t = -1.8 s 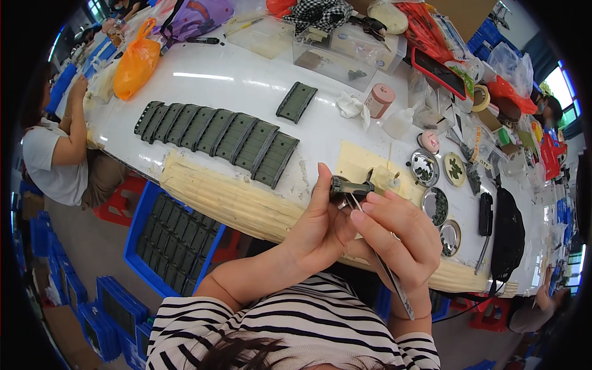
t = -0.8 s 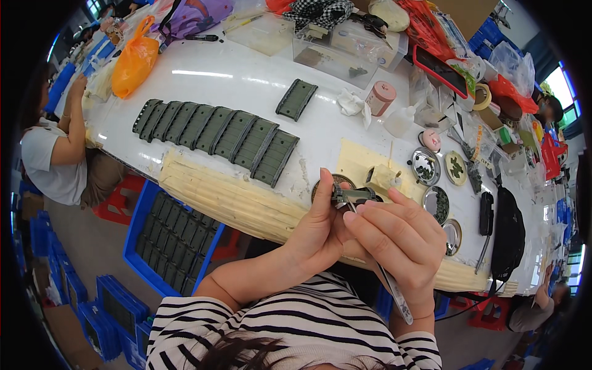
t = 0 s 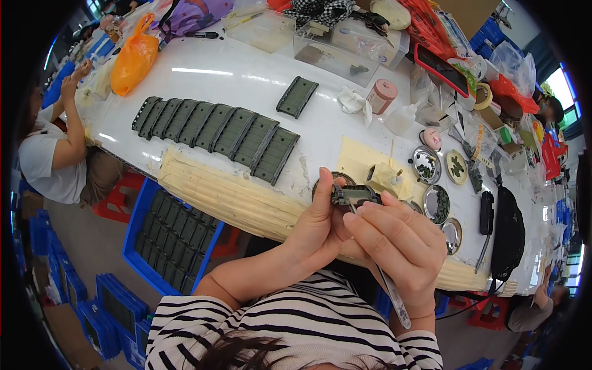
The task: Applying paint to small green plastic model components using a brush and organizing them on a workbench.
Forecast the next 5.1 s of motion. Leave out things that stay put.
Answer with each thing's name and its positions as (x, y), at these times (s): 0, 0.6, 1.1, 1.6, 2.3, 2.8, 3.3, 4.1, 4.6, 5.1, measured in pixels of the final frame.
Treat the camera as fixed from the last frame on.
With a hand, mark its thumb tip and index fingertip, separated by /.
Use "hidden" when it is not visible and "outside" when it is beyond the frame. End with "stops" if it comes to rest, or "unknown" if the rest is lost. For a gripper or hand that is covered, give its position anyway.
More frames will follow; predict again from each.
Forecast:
green model tank hull: (354, 195) (350, 182) (347, 179) (337, 185) (332, 185) (332, 185) (336, 172) (330, 197) (367, 249) (358, 247)
metal tweezers: (380, 266) (402, 266) (405, 258) (398, 255) (394, 256) (390, 257) (481, 257) (439, 258) (430, 254) (458, 234)
left hand: (323, 172)/(344, 185) (316, 158)/(356, 174) (310, 154)/(354, 169) (302, 162)/(332, 171) (299, 166)/(333, 167) (297, 163)/(331, 167) (300, 149)/(348, 163) (313, 188)/(314, 147) (349, 257)/(366, 225) (354, 269)/(375, 238)
right hand: (362, 236)/(358, 215) (362, 249)/(375, 220) (380, 230)/(384, 209) (378, 230)/(376, 208) (367, 231)/(372, 209) (372, 228)/(370, 207) (478, 300)/(493, 234) (436, 257)/(428, 235) (394, 258)/(418, 253) (450, 215)/(452, 206)

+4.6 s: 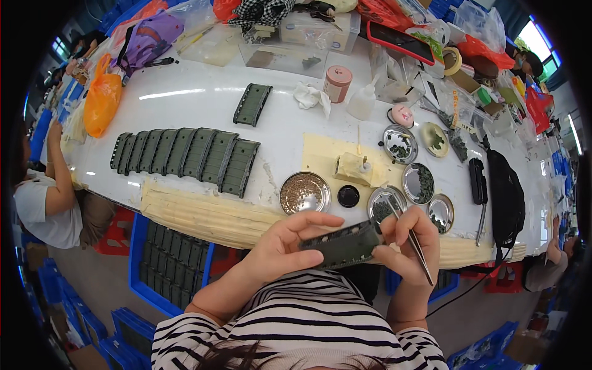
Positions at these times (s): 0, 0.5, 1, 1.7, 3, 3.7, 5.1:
green model tank hull: (342, 246) (333, 245) (319, 231) (327, 228) (322, 227) (322, 228) (323, 238)
metal tweezers: (413, 240) (445, 211) (442, 176) (449, 212) (387, 259) (377, 267) (386, 263)
left hand: (323, 258)/(339, 222) (332, 269)/(351, 232) (323, 243)/(329, 204) (324, 225)/(341, 224) (332, 229)/(336, 190) (331, 232)/(337, 214) (331, 235)/(341, 227)
right hand: (374, 251)/(399, 242) (433, 194)/(434, 183) (425, 174)/(424, 165) (427, 205)/(417, 197) (354, 264)/(361, 233) (347, 261)/(354, 235) (356, 260)/(362, 237)

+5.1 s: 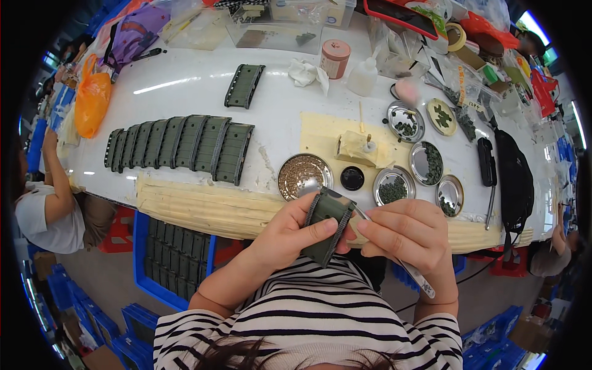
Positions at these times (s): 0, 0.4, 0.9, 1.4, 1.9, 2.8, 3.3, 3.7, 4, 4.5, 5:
green model tank hull: (326, 225) (326, 221) (332, 226) (336, 231) (343, 238) (342, 225) (346, 221) (346, 220) (345, 215) (346, 187) (345, 188)
metal tweezers: (395, 253) (475, 201) (471, 199) (484, 202) (414, 213) (397, 268) (380, 259) (384, 256) (400, 259) (362, 274) (357, 274)
left hand: (334, 221)/(345, 212) (333, 219)/(343, 205) (339, 226)/(347, 213) (342, 231)/(349, 214) (342, 210)/(350, 231) (340, 217)/(326, 158) (342, 230)/(351, 180) (345, 232)/(354, 182) (351, 232)/(348, 175) (368, 231)/(325, 159) (367, 234)/(318, 158)
right hand: (363, 249)/(368, 224) (457, 192)/(455, 190) (457, 189)/(450, 194) (478, 187)/(461, 191) (385, 213)/(372, 208) (365, 261)/(370, 240) (346, 261)/(350, 234) (349, 264)/(351, 232) (358, 267)/(369, 230) (349, 251)/(339, 224) (346, 249)/(338, 223)

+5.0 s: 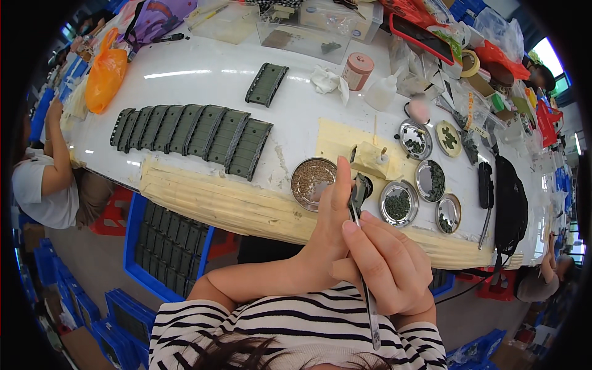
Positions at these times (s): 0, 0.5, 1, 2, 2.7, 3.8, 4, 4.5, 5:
green model tank hull: (358, 194) (358, 194) (360, 197) (331, 210) (326, 230) (327, 233) (326, 232) (339, 216) (344, 220)
metal tweezers: (366, 276) (366, 277) (370, 280) (438, 202) (435, 202) (433, 200) (427, 186) (440, 205) (408, 216)
thin wooden applicator stick: (383, 153) (383, 153) (383, 153) (410, 159) (398, 165) (396, 170) (398, 156) (404, 173) (376, 210)
left hand: (374, 240)/(335, 164) (374, 239)/(336, 164) (376, 242)/(344, 171) (334, 215)/(346, 196) (320, 186)/(340, 204) (322, 193)/(341, 212) (321, 191)/(339, 212) (338, 231)/(351, 198) (328, 232)/(349, 200)
right hand: (356, 251)/(353, 225) (358, 254)/(353, 228) (362, 258)/(358, 232) (416, 177)/(418, 168) (407, 167)/(413, 162) (409, 163)/(402, 163) (407, 155)/(411, 155) (411, 175)/(416, 171) (387, 198)/(382, 199)

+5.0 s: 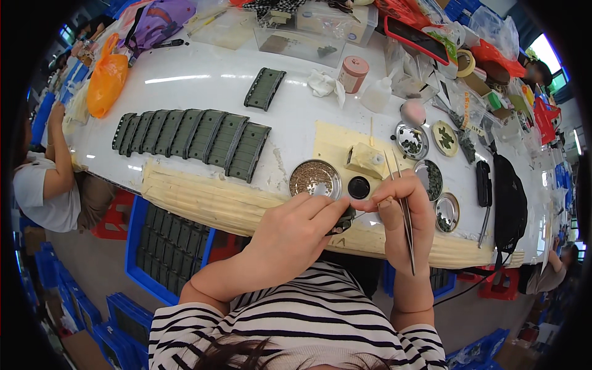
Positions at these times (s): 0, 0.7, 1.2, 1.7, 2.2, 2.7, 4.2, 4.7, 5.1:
green model tank hull: (341, 220) (340, 218) (284, 213) (309, 212) (321, 214) (294, 212) (290, 218) (295, 217) (303, 225)
metal tweezers: (403, 215) (434, 204) (409, 179) (411, 178) (426, 194) (418, 189) (370, 140) (401, 157) (356, 219)
thin wooden applicator stick: (372, 209) (397, 182) (388, 153) (385, 151) stops
crumpled white tissue: (326, 85) (326, 85) (326, 85) (326, 85) (326, 85) (326, 85) (315, 109) (320, 82) (320, 82)
left hand: (326, 232)/(346, 200) (323, 233)/(343, 198) (293, 226)/(299, 205) (317, 222)/(327, 201) (328, 224)/(339, 203) (300, 209)/(313, 196) (297, 227)/(313, 210) (299, 229)/(306, 216) (307, 238)/(320, 220)
right hand: (382, 197)/(378, 198) (417, 172)/(407, 173) (394, 153)/(402, 149) (395, 156)/(401, 145) (409, 162)/(413, 155) (384, 166)/(392, 160) (328, 114)/(340, 106) (367, 140)/(370, 141) (334, 222)/(346, 228)

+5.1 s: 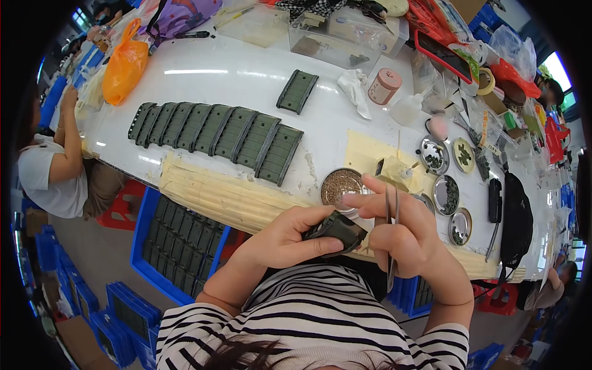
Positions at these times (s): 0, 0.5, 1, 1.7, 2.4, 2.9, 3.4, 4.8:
green model tank hull: (335, 233) (338, 237) (337, 231) (327, 221) (284, 161) (246, 77) (289, 71) hidden
metal tweezers: (392, 231) (400, 241) (441, 238) (449, 254) (458, 238) (451, 242) (447, 243) (401, 330)
left hand: (338, 246)/(351, 228) (343, 249)/(356, 231) (340, 244)/(349, 227) (335, 227)/(342, 211) (299, 176)/(284, 144) (260, 76)/(237, 58) (314, 93)/(285, 50) (230, 177)/(208, 161)
right hand: (372, 233)/(382, 240) (372, 245)/(384, 246) (414, 208)/(430, 229) (427, 227)/(442, 241) (451, 216)/(445, 215) (444, 218)/(438, 217) (442, 220)/(435, 220) (384, 324)/(384, 309)

